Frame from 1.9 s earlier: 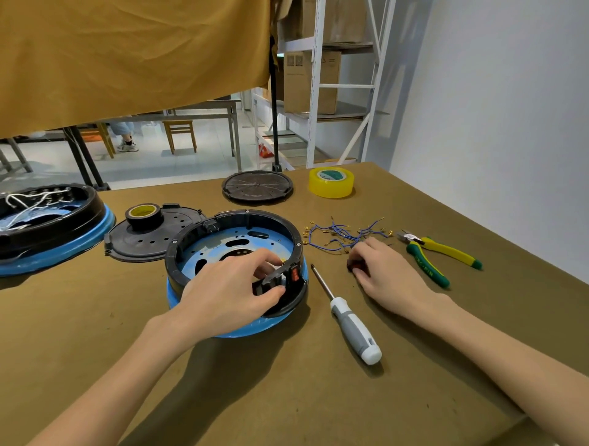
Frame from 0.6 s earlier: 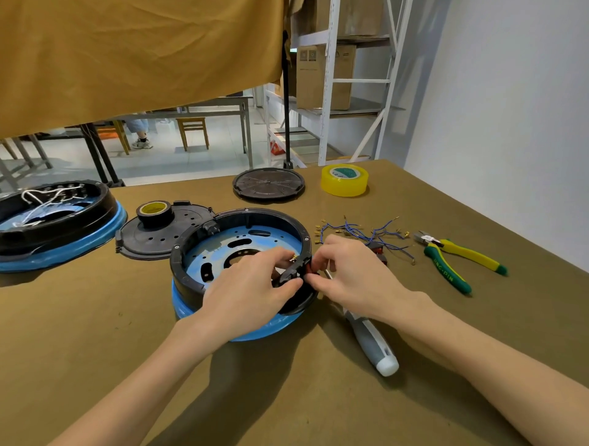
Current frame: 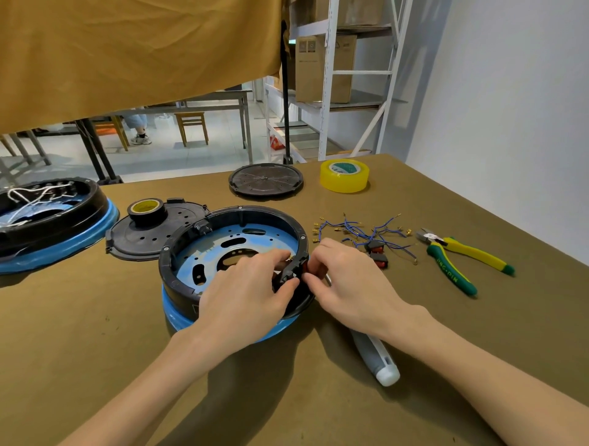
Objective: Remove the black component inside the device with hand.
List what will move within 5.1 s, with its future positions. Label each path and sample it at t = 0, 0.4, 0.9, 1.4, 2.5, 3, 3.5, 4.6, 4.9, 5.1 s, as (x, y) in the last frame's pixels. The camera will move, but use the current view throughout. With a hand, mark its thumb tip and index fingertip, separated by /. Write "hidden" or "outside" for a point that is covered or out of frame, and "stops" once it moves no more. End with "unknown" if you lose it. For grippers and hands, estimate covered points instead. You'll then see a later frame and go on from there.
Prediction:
round blue base with black ring: (234, 270) (233, 271) (236, 270) (236, 270) (236, 270) (233, 268) (233, 267) (247, 283) (250, 282) (258, 298)
gray and white screwdriver: (369, 348) (369, 348) (369, 348) (369, 348) (369, 348) (369, 348) (369, 348) (374, 344) (387, 318) (367, 302)
black socket component: (202, 227) (202, 227) (202, 227) (202, 227) (202, 227) (202, 227) (202, 227) (202, 227) (212, 233) (209, 250)
left hand: (298, 271)/(295, 245) (296, 272)/(293, 257) (296, 275)/(297, 255) (296, 275)/(294, 255) (293, 276)/(301, 261) (290, 275)/(299, 267) (289, 272)/(298, 266) (308, 287)/(306, 256) (202, 256)/(185, 235) (203, 258)/(186, 266)
right hand: (303, 272)/(313, 274) (303, 272)/(311, 274) (304, 277)/(311, 279) (303, 272)/(313, 275) (298, 280)/(291, 252) (300, 267)/(286, 250) (297, 275)/(310, 264) (341, 290)/(348, 293) (349, 252)/(348, 268) (322, 249)/(329, 257)

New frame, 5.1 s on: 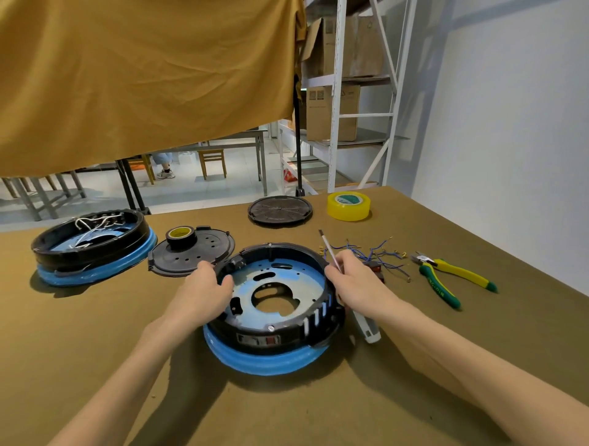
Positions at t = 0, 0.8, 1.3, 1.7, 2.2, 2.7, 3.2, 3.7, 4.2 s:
round blue base with black ring: (272, 306) (271, 309) (276, 308) (276, 298) (272, 298) (277, 295) stops
gray and white screwdriver: (355, 302) (376, 307) (359, 316) stops
black socket component: (237, 263) (241, 298) (244, 323) (274, 316) (274, 311) (279, 306) stops
left hand: (229, 273)/(214, 279) (232, 263)/(235, 244) (224, 266)/(220, 282) (249, 289)/(260, 303) (264, 315)/(269, 309) (275, 318)/(274, 311) (274, 320)/(273, 314) (273, 323)/(275, 306) (277, 313)/(275, 308)
right hand: (325, 266)/(331, 272) (351, 276)/(350, 277) (315, 268)/(321, 238) (319, 253)/(318, 234) (277, 315)/(273, 299) (285, 306)/(274, 292) (288, 305)/(276, 292) (285, 303)/(274, 291) (288, 307)/(282, 290)

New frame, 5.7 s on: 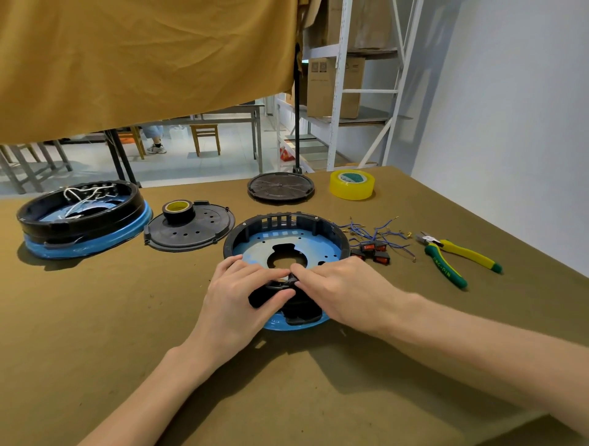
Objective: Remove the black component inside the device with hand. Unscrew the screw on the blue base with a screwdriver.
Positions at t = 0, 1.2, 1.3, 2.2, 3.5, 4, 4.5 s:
round blue base with black ring: (287, 269) (288, 268) (288, 268) (289, 267) (281, 272) (276, 277) (277, 278)
gray and white screwdriver: (382, 292) (382, 292) (382, 292) (382, 292) (389, 294) (368, 273) (357, 276)
black socket component: (292, 279) (291, 276) (293, 276) hidden (396, 253) stops
left hand: (292, 290)/(288, 271) (290, 290)/(284, 272) (288, 289)/(283, 273) (289, 289)/(285, 281) (306, 299)/(292, 289) (290, 305)/(297, 279) (276, 312)/(280, 291)
right hand: (299, 282)/(293, 266) (297, 277)/(294, 263) (298, 274)/(294, 261) (381, 234)/(377, 233) (343, 249)/(351, 272) (333, 251)/(338, 258) (335, 242)/(335, 255)

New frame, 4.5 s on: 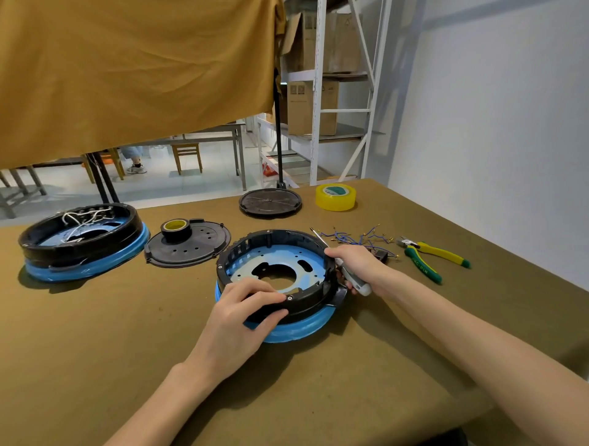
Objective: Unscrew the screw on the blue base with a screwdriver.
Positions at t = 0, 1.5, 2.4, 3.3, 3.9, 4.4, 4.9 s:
round blue base with black ring: (278, 283) (276, 267) (315, 320) stops
gray and white screwdriver: (350, 274) (298, 256) (276, 213) (252, 215) (242, 214) stops
left hand: (282, 312)/(283, 294) (222, 237)/(227, 259) (244, 264)/(257, 264) (246, 276)/(257, 267) (258, 260)/(264, 262) (262, 258)/(267, 253) (265, 262)/(270, 267)
right hand: (326, 249)/(327, 261) (285, 265)/(291, 245) (277, 200)/(281, 200) (244, 210)/(254, 199) (216, 214)/(236, 222) (243, 194)/(239, 187) (246, 217)/(232, 212)

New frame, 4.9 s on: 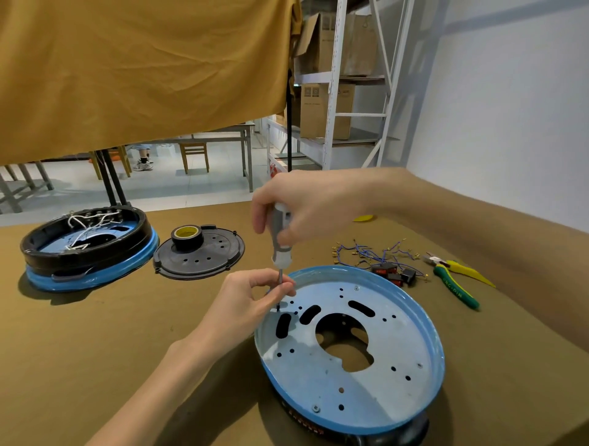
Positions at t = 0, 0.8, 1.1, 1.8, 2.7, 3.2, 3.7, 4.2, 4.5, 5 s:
gray and white screwdriver: (281, 239) (283, 241) (274, 240) (286, 240) (309, 227) (299, 232) (298, 230) (296, 234) (294, 230) (291, 235)
left hand: (290, 284)/(296, 289) (288, 283)/(287, 288) (284, 282)/(289, 292) (276, 295)/(285, 285) (288, 298)/(284, 313) (285, 313)/(291, 326) (288, 314)/(289, 324) (287, 310)/(292, 321) (288, 318)/(290, 324) (284, 321)/(292, 320)
right hand: (274, 236)/(259, 228) (257, 233)/(276, 223) (243, 229)/(277, 215) (283, 248)/(263, 230) (285, 210)/(297, 202) (273, 219)/(293, 207) (277, 218)/(292, 209) (284, 240)/(279, 217) (286, 235)/(276, 211) (262, 235)/(282, 216)

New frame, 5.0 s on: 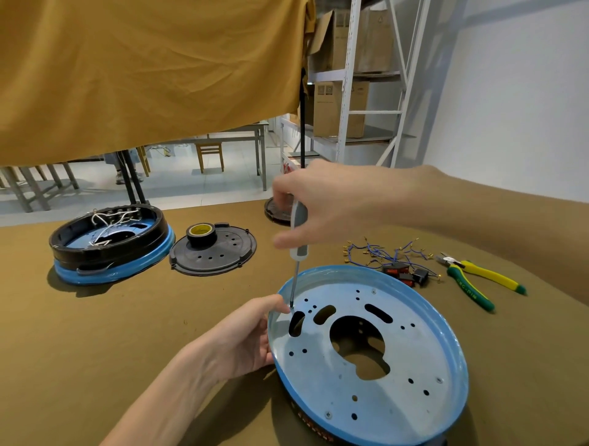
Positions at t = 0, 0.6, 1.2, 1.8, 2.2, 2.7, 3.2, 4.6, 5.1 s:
gray and white screwdriver: (299, 234) (304, 233) (306, 235) (310, 240) (304, 235) (300, 229) (298, 232) (300, 232) (306, 230)
left hand: (293, 317)/(301, 317) (294, 306)/(299, 320) (294, 305)/(302, 320) (293, 304)/(301, 319) (294, 305)/(296, 319) (295, 304)/(297, 317) stops
right hand: (272, 233)/(291, 214) (302, 235)/(294, 223) (272, 218)/(306, 212) (299, 255)/(291, 230) (292, 254)/(276, 214) (272, 234)/(295, 205) (280, 227)/(285, 220) (279, 229)/(286, 216) (297, 235)/(285, 215)

